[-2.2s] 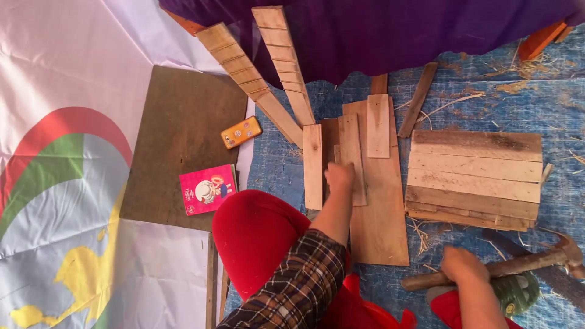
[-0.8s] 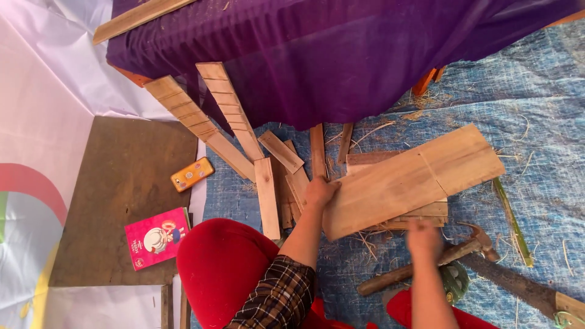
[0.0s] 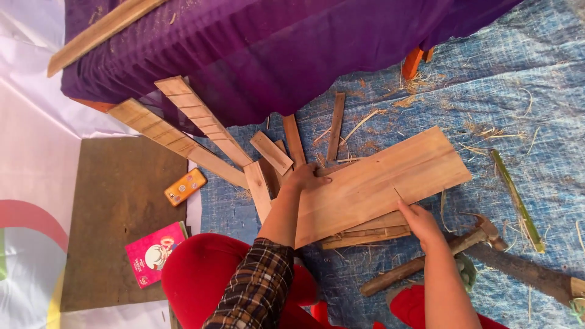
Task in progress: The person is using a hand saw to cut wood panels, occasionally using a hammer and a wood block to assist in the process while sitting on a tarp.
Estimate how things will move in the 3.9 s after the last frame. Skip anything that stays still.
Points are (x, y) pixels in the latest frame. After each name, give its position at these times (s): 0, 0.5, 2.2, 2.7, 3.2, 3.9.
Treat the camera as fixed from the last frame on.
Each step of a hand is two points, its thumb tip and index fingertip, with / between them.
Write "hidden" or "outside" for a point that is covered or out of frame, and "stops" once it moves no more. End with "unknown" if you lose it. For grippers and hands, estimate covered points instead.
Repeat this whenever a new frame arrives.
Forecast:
wide wooden board with drawn circles: (377, 187) (390, 182) (380, 183) (381, 184) (381, 195) (371, 198)
hand saw: (539, 277) (539, 277) (512, 264) (553, 239) outside (443, 221)
left hand: (331, 182)/(318, 169) (333, 174)/(305, 153) (370, 190)/(350, 167) (372, 189)/(351, 166) (332, 194)/(304, 183) (306, 197)/(284, 194)
right hand: (394, 198)/(405, 207) (449, 187)/(446, 189) (549, 285)/(560, 257) unknown

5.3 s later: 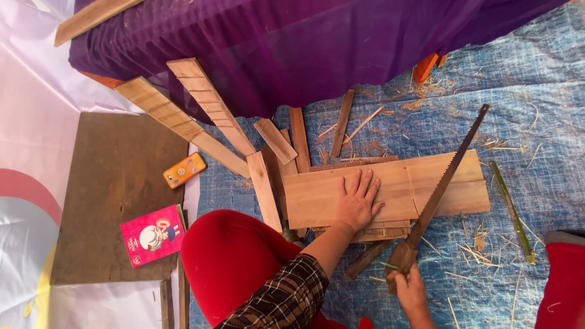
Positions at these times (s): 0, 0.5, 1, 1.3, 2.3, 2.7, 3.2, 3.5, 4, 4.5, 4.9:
wide wooden board with drawn circles: (388, 190) (390, 189) (389, 188) (389, 188) (390, 189) (391, 192) (395, 196) (397, 204) stops
hand saw: (433, 203) (452, 195) (433, 207) (424, 211) (423, 201) (420, 200) (425, 179) (441, 181) (428, 227) (430, 197) (432, 210)
left hand: (383, 202)/(377, 178) (383, 200)/(378, 176) (384, 200)/(376, 175) (384, 201)/(376, 175) (386, 204)/(377, 177) (388, 207)/(379, 178) (390, 214)/(384, 182) (392, 216)/(387, 184) (392, 214)/(386, 182) (394, 214)/(386, 182) (397, 217)/(390, 184)
right hand: (398, 275)/(402, 258) (451, 259)/(492, 233) (441, 269)/(462, 250) (436, 279)/(455, 259) (429, 259)/(445, 239) (421, 261)/(439, 240) (419, 232)/(434, 216) (442, 237)/(458, 222) (422, 294)/(444, 281) (423, 251)/(439, 235) (424, 266)/(439, 251)

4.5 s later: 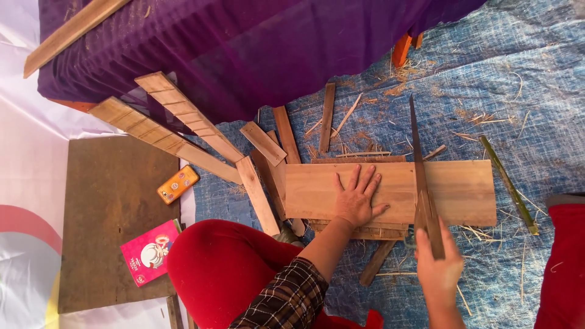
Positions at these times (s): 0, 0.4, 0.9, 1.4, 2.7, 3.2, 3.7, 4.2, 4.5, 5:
wide wooden board with drawn circles: (391, 193) (393, 194) (390, 194) (395, 198) (378, 185) (379, 188) stops
hand saw: (421, 183) (425, 195) (429, 214) (427, 223) (414, 208) (419, 203) (417, 232) (410, 191) (415, 235) (416, 245)
left hand: (389, 203)/(379, 172) (392, 206)/(382, 174) (392, 208)/(383, 175) (397, 205)/(383, 175) (374, 159)/(360, 137) (391, 187)/(379, 160) (384, 181)/(378, 159) stops
right hand: (420, 238)/(434, 221) (422, 254)/(436, 237) (419, 276)/(438, 256) (414, 299)/(434, 277) (414, 277)/(428, 250) (419, 272)/(439, 249) (419, 313)/(441, 288) (397, 253)/(420, 232) (405, 310)/(428, 289) (410, 317)/(429, 285)

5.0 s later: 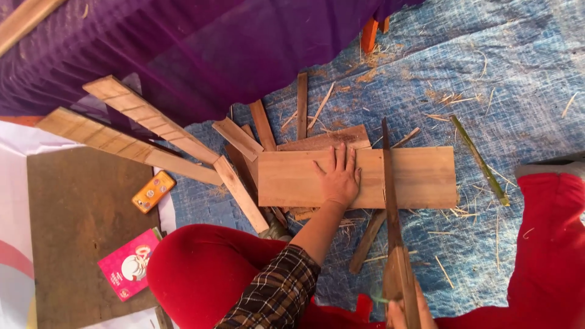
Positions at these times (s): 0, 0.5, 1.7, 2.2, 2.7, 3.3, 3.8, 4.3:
wide wooden board with drawn circles: (359, 178) (359, 174) (353, 190) (369, 152) (364, 161) stops
hand saw: (394, 228) (391, 208) (437, 202) (466, 169) (413, 206) (403, 210) stops
left hand: (360, 166)/(352, 146) (361, 164)/(352, 144) (348, 223)/(366, 188) (357, 155)/(354, 150) (348, 144)/(348, 125) (351, 203)/(350, 148) (348, 202)/(354, 150) (348, 194)/(354, 150)
right hand: (392, 297)/(407, 265) (388, 278)/(402, 251) (429, 274)/(458, 252) (460, 274)/(459, 260) (419, 289)/(443, 262) (414, 285)/(433, 259) stops

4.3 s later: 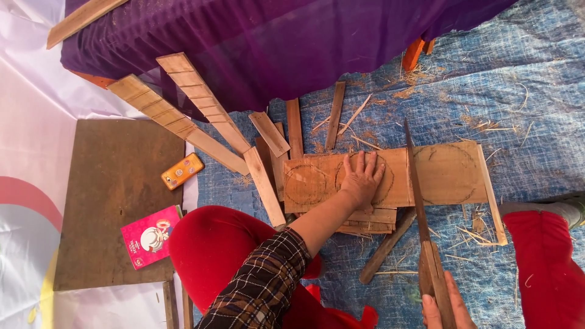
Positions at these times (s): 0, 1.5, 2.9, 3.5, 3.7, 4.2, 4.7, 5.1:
wide wooden board with drawn circles: (386, 177) (391, 184) (384, 179) (387, 180) (391, 174) (405, 173) (393, 178) (391, 174)
hand saw: (422, 224) hidden (415, 230) (418, 223) (419, 212) (449, 223) (425, 219) (428, 215)
left hand: (369, 205)/(381, 164) (398, 212)/(404, 199) (389, 186)/(384, 164) (393, 184)/(389, 163) (398, 184)/(392, 162) (396, 228)/(410, 206) (385, 216)/(381, 172) (364, 207)/(371, 160)

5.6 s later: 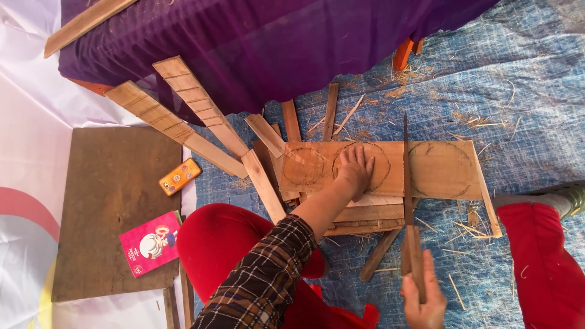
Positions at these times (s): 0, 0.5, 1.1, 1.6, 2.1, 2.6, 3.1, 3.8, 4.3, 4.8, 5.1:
wide wooden board with drawn circles: (382, 169) (377, 174) (369, 155) (367, 144) (360, 170) (367, 167) (380, 163) (375, 162) (371, 161) (366, 162) (356, 161)
hand saw: (409, 210) (413, 207) (417, 193) (440, 197) (414, 208) (413, 206) (428, 216) (408, 214) (408, 206) (410, 221) (395, 228)
left hand: (355, 197)/(370, 157) (355, 194)/(367, 163) (343, 161)/(345, 158) (335, 142)/(339, 145) (337, 154)/(339, 150) (349, 159)/(347, 148) (368, 176)/(371, 169) (367, 174)/(369, 156) (366, 171)/(363, 155) (360, 169)/(358, 158) (353, 169)/(351, 160)
right hand: (408, 283)/(429, 255) (430, 272)/(446, 241) (414, 283)/(438, 251) (443, 298)/(467, 257) (427, 294)/(442, 261) (428, 299)/(444, 264) (438, 306)/(458, 274) (418, 291)/(432, 264) (414, 262)/(424, 233) (423, 293)/(432, 260) (410, 305)/(422, 272)

